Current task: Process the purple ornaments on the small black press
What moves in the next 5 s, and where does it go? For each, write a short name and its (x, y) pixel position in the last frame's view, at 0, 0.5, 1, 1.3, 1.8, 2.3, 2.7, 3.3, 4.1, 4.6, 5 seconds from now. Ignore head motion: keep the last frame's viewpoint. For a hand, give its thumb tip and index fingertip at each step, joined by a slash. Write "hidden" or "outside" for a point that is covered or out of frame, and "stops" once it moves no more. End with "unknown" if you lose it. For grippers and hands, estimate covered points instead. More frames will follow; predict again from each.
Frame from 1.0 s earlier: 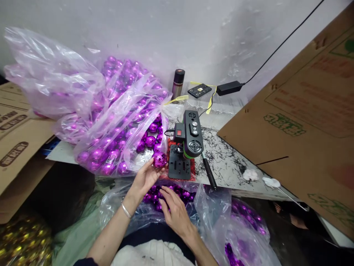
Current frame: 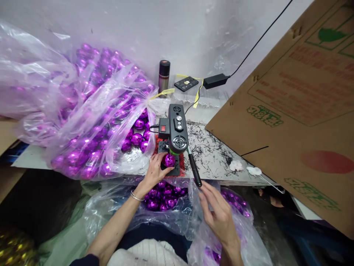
black press lever handle: (195, 170) (196, 174) (189, 178) (189, 179) (184, 180) (193, 178) (193, 178) (198, 173) (197, 176) (189, 180) (189, 180)
shiny purple ball ornament: (170, 160) (172, 160) (171, 160) (172, 159) (172, 160) (164, 192) hidden hidden hidden hidden hidden
shiny purple ball ornament: hidden hidden hidden hidden hidden hidden hidden (154, 154) (171, 159) stops
left hand: (173, 166)/(169, 153) (175, 165)/(169, 152) (176, 166)/(170, 152) (176, 165)/(170, 152) (175, 164)/(170, 152) (169, 200)/(162, 173) (152, 146)/(148, 140) (154, 153)/(154, 150) (174, 163)/(171, 152) stops
right hand: (201, 195)/(195, 183) (184, 175)/(189, 161) (187, 172)/(180, 175) (188, 173)/(180, 175) (184, 173)/(179, 175) (191, 163)/(184, 174) (189, 165)/(183, 175) (193, 157)/(186, 170) (191, 160)/(183, 170) (188, 170)/(180, 174) (187, 172)/(180, 175)

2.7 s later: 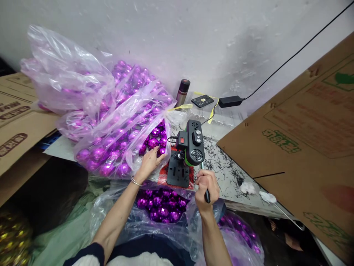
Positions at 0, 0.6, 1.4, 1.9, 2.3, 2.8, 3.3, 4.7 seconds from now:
black press lever handle: (206, 191) (214, 186) (212, 189) (202, 193) (201, 193) (197, 191) (207, 189) (212, 189)
shiny purple ball ornament: hidden (166, 161) (180, 169) (180, 170) (180, 169) (182, 167) (170, 191) hidden
left hand: (164, 154)/(160, 147) (167, 161)/(166, 158) (183, 174)/(180, 163) (183, 173)/(180, 163) (183, 174)/(181, 162) (185, 174)/(182, 160) (165, 182)/(166, 168) (182, 173)/(179, 160)
right hand: (203, 177)/(196, 186) (209, 170)/(200, 181) (207, 172)/(198, 181) (201, 182)/(192, 185) (199, 184)/(191, 186) (198, 182)/(191, 186) (206, 175)/(196, 184) (207, 172)/(198, 181)

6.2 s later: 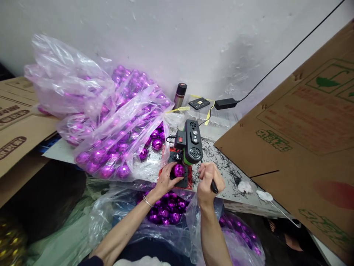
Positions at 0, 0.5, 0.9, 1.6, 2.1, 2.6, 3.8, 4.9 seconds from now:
black press lever handle: (212, 183) (205, 189) (204, 189) (211, 185) (205, 190) (198, 193) (202, 190) (207, 189)
shiny purple ball ornament: (143, 154) (143, 154) (143, 154) (143, 154) (143, 154) (143, 154) hidden (176, 167)
left hand: (181, 178)/(177, 163) (160, 182)/(165, 174) (162, 142)/(156, 138) (178, 173)/(174, 162) (180, 174)/(177, 163) (180, 174)/(177, 163) (145, 153)/(146, 147) (178, 173)/(174, 161)
right hand: (207, 168)/(198, 180) (203, 174)/(194, 185) (204, 175)/(194, 185) (206, 168)/(198, 178) (201, 175)/(193, 183) (197, 183)/(188, 185) (201, 177)/(191, 185) (205, 173)/(195, 183)

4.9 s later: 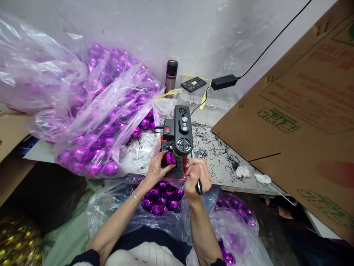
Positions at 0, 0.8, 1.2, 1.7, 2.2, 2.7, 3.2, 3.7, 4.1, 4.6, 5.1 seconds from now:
black press lever handle: (198, 183) (191, 185) (190, 184) (202, 182) (195, 184) (196, 184) (204, 178) (202, 180) (201, 181) (192, 184) (191, 185)
shiny purple ball ornament: (170, 158) (174, 160) (174, 160) (163, 175) hidden hidden hidden hidden hidden hidden hidden
shiny purple ball ornament: hidden hidden hidden hidden hidden (144, 134) (166, 160) (174, 159) stops
left hand: (173, 164)/(168, 152) (176, 166)/(171, 154) (176, 166)/(172, 154) (167, 180)/(167, 168) (141, 136)/(137, 130) (146, 133)/(144, 130) (170, 163)/(163, 152) (175, 164)/(170, 151) (176, 165)/(172, 153) stops
right hand: (196, 166)/(186, 177) (191, 175)/(181, 178) (190, 175)/(180, 178) (197, 164)/(188, 176) (194, 168)/(185, 178) (195, 167)/(185, 178) (201, 158)/(189, 172) (200, 160)/(189, 174) (200, 161)/(188, 174) (193, 173)/(182, 179) (192, 174)/(182, 179)

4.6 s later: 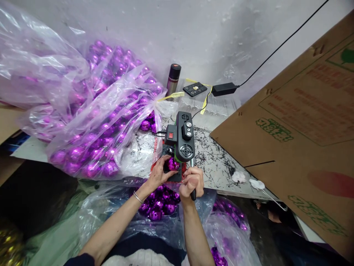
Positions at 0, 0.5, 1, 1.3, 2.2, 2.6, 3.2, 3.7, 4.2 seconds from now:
black press lever handle: (193, 190) (192, 190) (191, 190) (196, 191) (196, 190) (199, 190) (207, 187) (207, 186) (206, 189)
left hand: (176, 171)/(171, 158) (176, 171)/(171, 158) (175, 170)/(171, 157) (176, 169)/(171, 157) (150, 125)/(145, 119) unknown
right hand: (194, 179)/(183, 184) (194, 179)/(182, 184) (193, 179)/(183, 183) (198, 175)/(187, 184) (195, 174)/(186, 184) (198, 172)/(187, 183) (203, 166)/(191, 179) (205, 165)/(192, 177) (201, 168)/(190, 179)

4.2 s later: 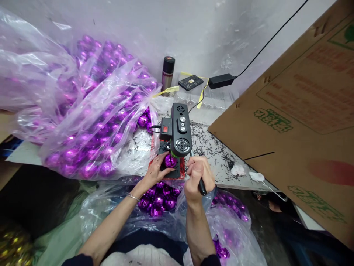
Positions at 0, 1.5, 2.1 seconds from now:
black press lever handle: (201, 185) (185, 186) (193, 185)
left hand: (173, 168)/(169, 153) (173, 165)/(171, 152) (151, 163)/(153, 151)
right hand: (196, 164)/(185, 175) (187, 176)/(178, 179) (192, 170)/(182, 180)

